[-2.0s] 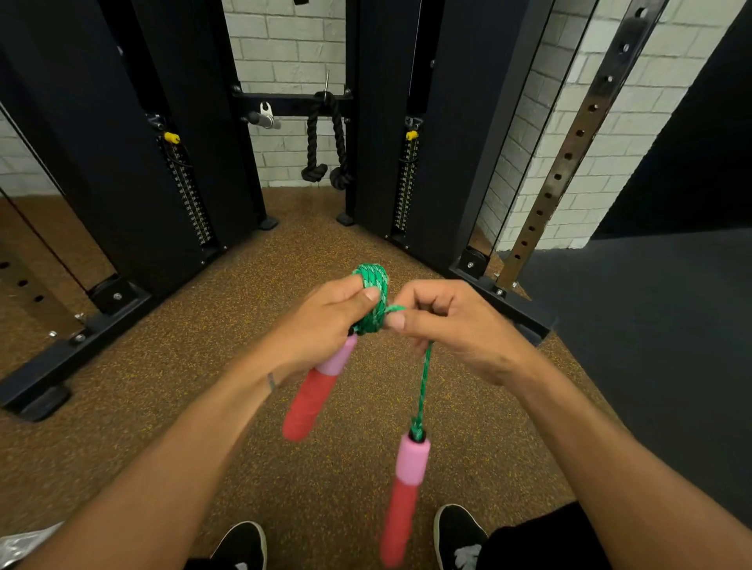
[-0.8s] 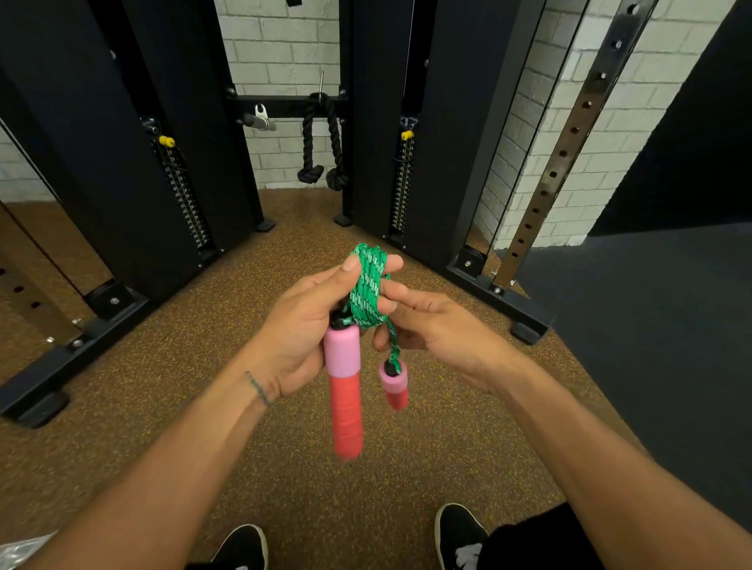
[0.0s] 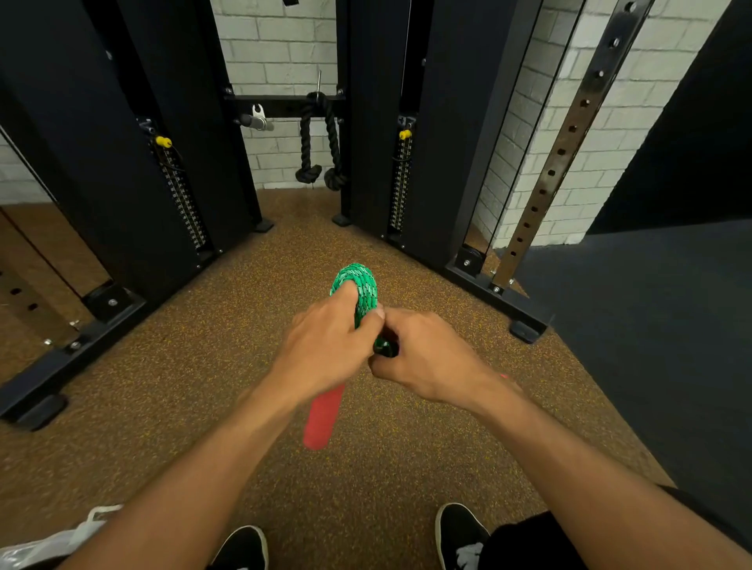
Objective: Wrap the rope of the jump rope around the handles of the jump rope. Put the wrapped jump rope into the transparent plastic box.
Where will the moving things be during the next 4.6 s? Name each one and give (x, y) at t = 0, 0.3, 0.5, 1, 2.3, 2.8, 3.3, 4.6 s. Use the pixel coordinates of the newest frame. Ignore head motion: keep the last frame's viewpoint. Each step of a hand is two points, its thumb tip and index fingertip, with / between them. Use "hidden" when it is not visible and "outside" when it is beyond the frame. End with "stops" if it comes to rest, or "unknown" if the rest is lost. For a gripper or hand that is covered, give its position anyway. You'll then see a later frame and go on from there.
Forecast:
green jump rope with red and pink handles: (357, 315) (364, 320) (380, 319) (381, 325) (374, 326) (399, 324) (378, 332) (84, 537)
left hand: (380, 303)/(358, 321) (376, 327)/(373, 298) (368, 321)/(360, 310) (363, 312)/(368, 307) (382, 329)/(373, 335) (394, 286)/(344, 235) (374, 282)/(369, 293) outside/(84, 515)
right hand: (368, 360)/(373, 340) (367, 341)/(368, 323) (381, 281)/(372, 293) (364, 294)/(368, 275) (369, 302)/(382, 309) (392, 289)/(391, 313) (378, 303)/(367, 304) (115, 488)/(107, 483)

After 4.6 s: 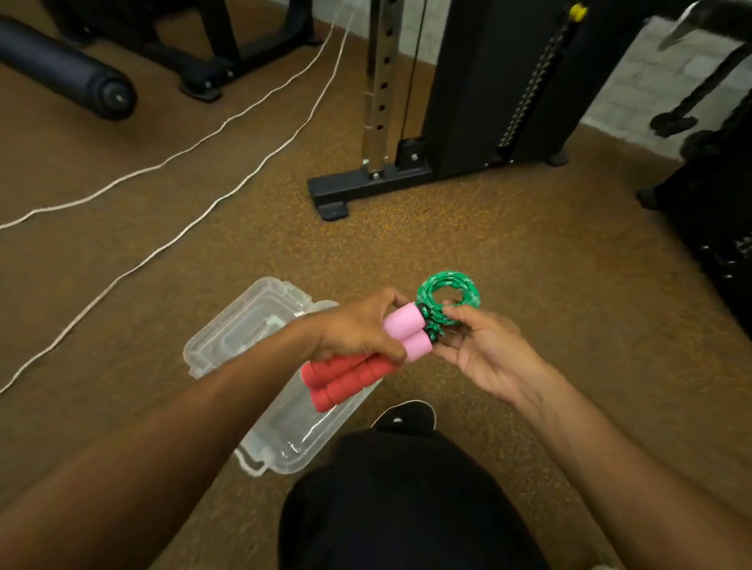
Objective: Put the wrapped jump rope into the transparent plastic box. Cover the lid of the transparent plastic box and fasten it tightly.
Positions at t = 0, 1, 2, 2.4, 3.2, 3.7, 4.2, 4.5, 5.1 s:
green jump rope with red and pink handles: (405, 331) (320, 372) (331, 375) (328, 374) (327, 371) (331, 375) (329, 374) (310, 371) (310, 371)
left hand: (403, 360)/(410, 315) (325, 389)/(320, 363) (343, 392)/(314, 349) (329, 395)/(321, 389) (319, 361)/(314, 350) (319, 367)/(316, 355) (326, 369)/(313, 355) (273, 309)/(271, 304) (244, 305)/(237, 289)
right hand: (439, 314)/(434, 305) (334, 362)/(330, 359) (339, 356)/(336, 362) (339, 356)/(335, 363) (335, 351)/(336, 341) (348, 361)/(352, 357) (324, 358)/(325, 353) (294, 292)/(305, 300) (307, 313)/(317, 302)

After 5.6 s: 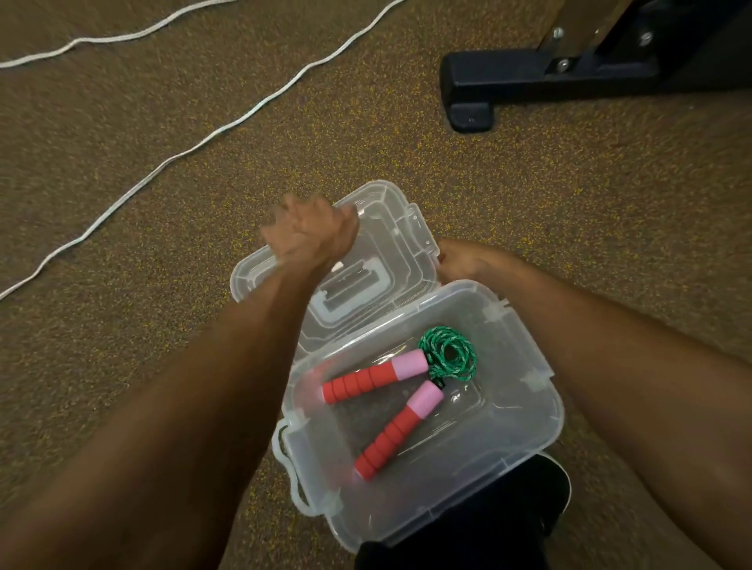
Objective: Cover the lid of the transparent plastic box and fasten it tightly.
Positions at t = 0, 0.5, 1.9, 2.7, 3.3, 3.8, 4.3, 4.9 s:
transparent plastic box lid: (341, 268) (382, 288) (416, 411) (416, 399) (419, 401) (415, 392) (416, 393) (410, 434)
left hand: (338, 202)/(313, 219) (488, 273)/(429, 261) (539, 482)/(526, 422) (519, 471)/(513, 393) (575, 493)/(524, 374) (530, 458)/(513, 342) (528, 458)/(512, 342) (518, 442)/(490, 335)
right hand: (427, 278)/(428, 283) (484, 269)/(472, 267) (504, 343)/(501, 292) (513, 334)/(522, 354) (523, 335)/(533, 327) (518, 351)/(535, 317) (520, 348)/(535, 325) (509, 428)/(501, 377)

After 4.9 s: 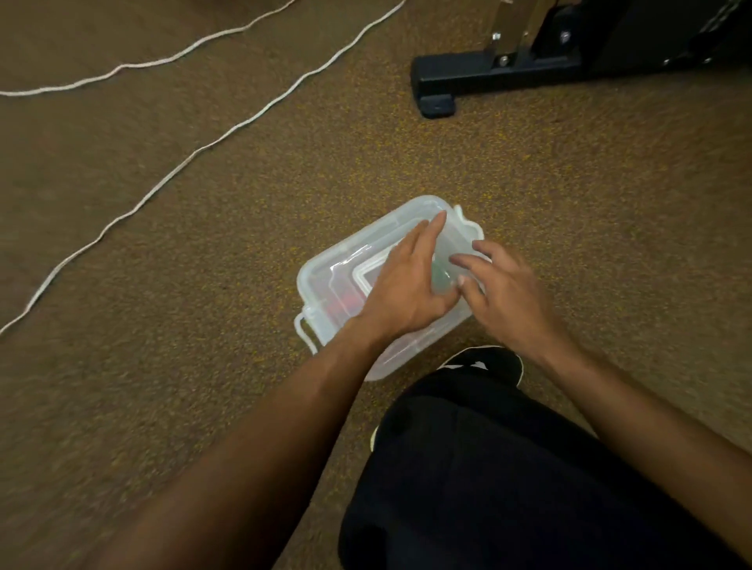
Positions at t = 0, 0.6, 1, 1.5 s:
left hand: (461, 284)/(440, 219) (324, 317)/(286, 312) (319, 317)/(303, 325) (319, 319)/(317, 354)
right hand: (458, 284)/(453, 256) (369, 359)/(331, 298) (367, 359)/(331, 297) (369, 359)/(343, 285)

